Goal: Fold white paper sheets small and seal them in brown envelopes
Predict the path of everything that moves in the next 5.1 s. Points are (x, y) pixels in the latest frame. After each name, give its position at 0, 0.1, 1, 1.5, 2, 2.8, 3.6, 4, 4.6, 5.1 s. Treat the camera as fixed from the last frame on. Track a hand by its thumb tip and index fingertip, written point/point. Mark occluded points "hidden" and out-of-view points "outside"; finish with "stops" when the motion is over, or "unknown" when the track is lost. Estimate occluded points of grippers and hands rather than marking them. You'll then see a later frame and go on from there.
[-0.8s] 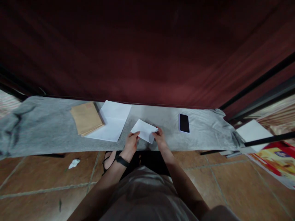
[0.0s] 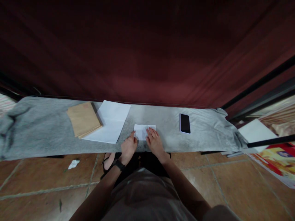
left hand: (134, 138)/(133, 133) (135, 137)/(135, 133) (142, 136)/(140, 128) (140, 138)/(138, 129) (140, 142)/(136, 133) (143, 137)/(144, 130) (141, 136)/(137, 127) (138, 135)/(136, 127) (142, 144)/(141, 134) (139, 147)/(137, 136)
right hand: (147, 138)/(147, 130) (145, 141)/(145, 133) (146, 135)/(146, 128) (151, 136)/(153, 128) (153, 136)/(155, 127) (146, 136)/(145, 130) (150, 136)/(154, 128) (156, 136)/(158, 128) (148, 144)/(148, 135) (149, 143)/(149, 134)

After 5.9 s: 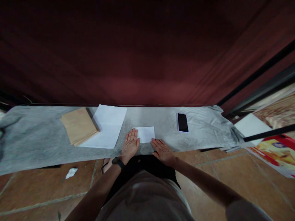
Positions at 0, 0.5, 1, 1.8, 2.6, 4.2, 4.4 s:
left hand: (138, 140)/(137, 130) (138, 140)/(137, 130) (141, 139)/(141, 130) (140, 150)/(140, 141) (139, 150)/(140, 141) (144, 146)/(144, 136) (141, 146)/(140, 137)
right hand: (153, 153)/(150, 143) (142, 141)/(142, 133) (148, 141)/(150, 131) (138, 140)/(134, 135) (142, 147)/(142, 136) (149, 145)/(152, 135) (144, 142)/(145, 134)

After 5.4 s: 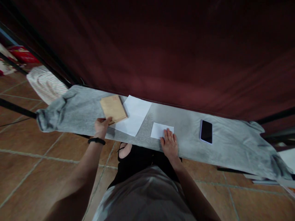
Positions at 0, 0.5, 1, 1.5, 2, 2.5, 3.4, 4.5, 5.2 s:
brown envelope: (113, 109) (114, 109) (109, 109) (134, 121) (135, 119) (135, 119) (135, 119) (135, 119) (142, 123)
left hand: (111, 119)/(106, 121) (113, 120)/(109, 123) (111, 118)/(106, 121) (148, 133)/(144, 133) (149, 132)/(146, 134) (166, 139)/(164, 129) (158, 135)/(160, 127) (155, 139)/(155, 132) (154, 140)/(155, 137)

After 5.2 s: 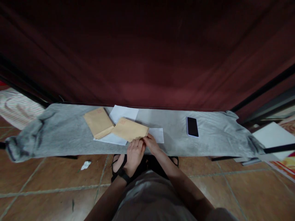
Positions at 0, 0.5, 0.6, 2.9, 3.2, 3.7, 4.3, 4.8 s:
brown envelope: (130, 130) (133, 139) (134, 139) (136, 143) (124, 144) (123, 145) (122, 145) (131, 142)
left hand: (143, 145)/(144, 142) (143, 150)/(144, 132) (143, 149)/(146, 132) (138, 151)/(148, 137) (129, 149)/(133, 131) (131, 151)/(130, 132) (131, 150)/(129, 133) (140, 148)/(137, 131)
right hand: (142, 137)/(139, 136) (151, 145)/(146, 140) (153, 145)/(148, 141) (151, 148)/(150, 147) (160, 136)/(164, 133) (160, 137)/(161, 135) (162, 137)/(162, 138) (156, 138)/(156, 139)

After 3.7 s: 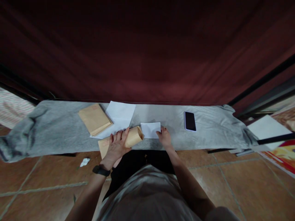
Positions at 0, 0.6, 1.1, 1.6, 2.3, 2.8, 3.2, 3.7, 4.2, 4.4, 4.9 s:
brown envelope: (121, 141) (120, 141) (129, 138) (135, 137) (143, 125) (147, 123) (149, 119) (148, 121) stops
left hand: (129, 146)/(128, 128) (129, 146)/(127, 129) (138, 144)/(135, 127) (142, 144)/(141, 127) (140, 136)/(137, 122) (154, 136)/(151, 135) (148, 131)/(147, 130) (144, 134)/(142, 127) (142, 137)/(148, 133) (143, 137)/(149, 133) (152, 116)/(151, 110)
right hand: (158, 132)/(159, 130) (160, 132)/(160, 134) (154, 133)/(154, 135) (152, 135)/(150, 136) unknown

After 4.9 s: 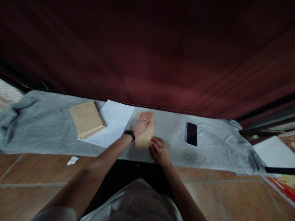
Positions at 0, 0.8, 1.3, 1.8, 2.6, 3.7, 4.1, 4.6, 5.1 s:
left hand: (151, 124)/(151, 116) (151, 139)/(155, 132) (147, 158)/(150, 147) (146, 159)/(149, 147) (144, 157)/(148, 147) (138, 148)/(141, 144) (146, 155)/(150, 145) (139, 156)/(140, 144) (138, 145)/(136, 135)
right hand: (152, 146)/(149, 141) (153, 146)/(150, 142) (150, 145)/(147, 141) (143, 133)/(141, 126) (148, 153)/(146, 143) (140, 157)/(141, 147) (151, 155)/(149, 146) stops

